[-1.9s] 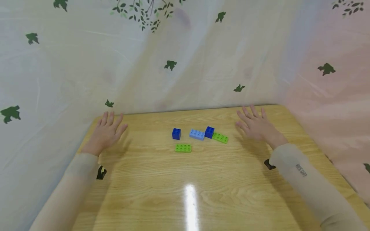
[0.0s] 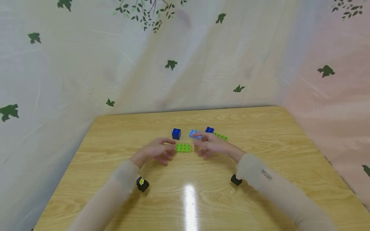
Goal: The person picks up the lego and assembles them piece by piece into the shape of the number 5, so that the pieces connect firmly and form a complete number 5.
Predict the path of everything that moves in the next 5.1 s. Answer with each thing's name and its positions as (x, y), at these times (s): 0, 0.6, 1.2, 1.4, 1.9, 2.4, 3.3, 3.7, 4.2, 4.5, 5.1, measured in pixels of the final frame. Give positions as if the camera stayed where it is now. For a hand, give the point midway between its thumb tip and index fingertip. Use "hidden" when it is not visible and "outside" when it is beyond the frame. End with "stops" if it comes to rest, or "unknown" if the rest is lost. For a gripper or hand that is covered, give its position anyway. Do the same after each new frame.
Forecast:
lime green flat lego plate: (183, 148) (190, 151) (195, 155) (196, 155) stops
left hand: (177, 146) (183, 149) (189, 153) (189, 154) stops
right hand: (195, 139) (197, 146) (202, 149) (202, 150) (202, 151) (208, 135) (212, 129) (210, 130) (211, 131) (211, 131) (213, 129)

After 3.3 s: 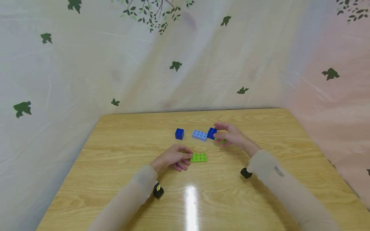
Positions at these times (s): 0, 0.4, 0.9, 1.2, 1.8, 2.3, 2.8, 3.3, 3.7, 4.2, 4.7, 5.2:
dark blue square lego brick: (212, 133) (212, 133) (213, 134) (213, 134) (215, 131) (210, 137) (206, 147) (203, 153) stops
right hand: (215, 130) (213, 131) (214, 132) (214, 132) (216, 129) (211, 136) (207, 145) (204, 151) stops

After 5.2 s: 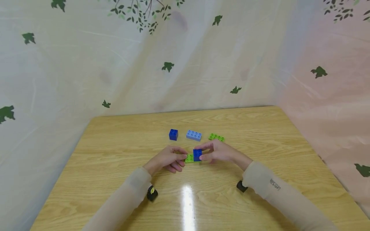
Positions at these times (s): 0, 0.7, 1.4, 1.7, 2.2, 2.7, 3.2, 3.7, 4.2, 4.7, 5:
light blue rectangular lego brick: (194, 135) (194, 135) (194, 135) (194, 135) (194, 135) (194, 135) (195, 137) (196, 140) (195, 141) (194, 142) (194, 145)
left hand: (188, 155) (188, 156) (187, 154) (188, 153) (188, 154) (188, 154) (188, 153) (184, 144) (185, 138) (190, 143) (190, 145)
right hand: (198, 154) (198, 153) (201, 133) (199, 134) (197, 136) (196, 137) (197, 138) (198, 136) (197, 137) (198, 141) (199, 143)

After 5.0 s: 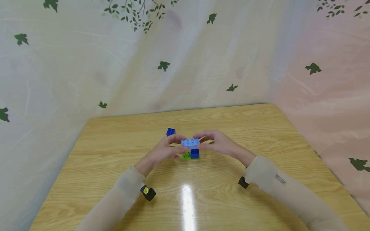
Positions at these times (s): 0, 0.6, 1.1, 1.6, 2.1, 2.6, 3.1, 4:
right hand: (196, 142) (196, 147) (196, 148) stops

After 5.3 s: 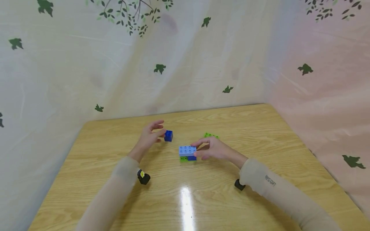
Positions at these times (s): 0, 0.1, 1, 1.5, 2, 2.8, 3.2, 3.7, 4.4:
dark blue square lego brick: (168, 135) (168, 135) (169, 134) (168, 134) (170, 134) (171, 131) (175, 132) (179, 137) (180, 145)
left hand: (165, 125) (166, 126) (170, 132) (170, 132) (171, 131) (171, 127) (174, 128) (180, 134) (183, 144)

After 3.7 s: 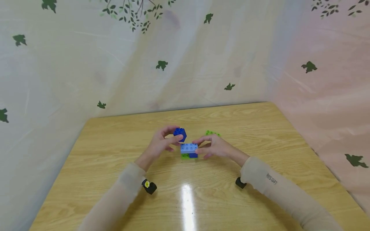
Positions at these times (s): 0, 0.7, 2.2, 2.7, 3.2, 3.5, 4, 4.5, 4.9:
dark blue square lego brick: (180, 134) (182, 142) (183, 143) stops
left hand: (181, 132) (184, 141) (187, 144) (187, 145) stops

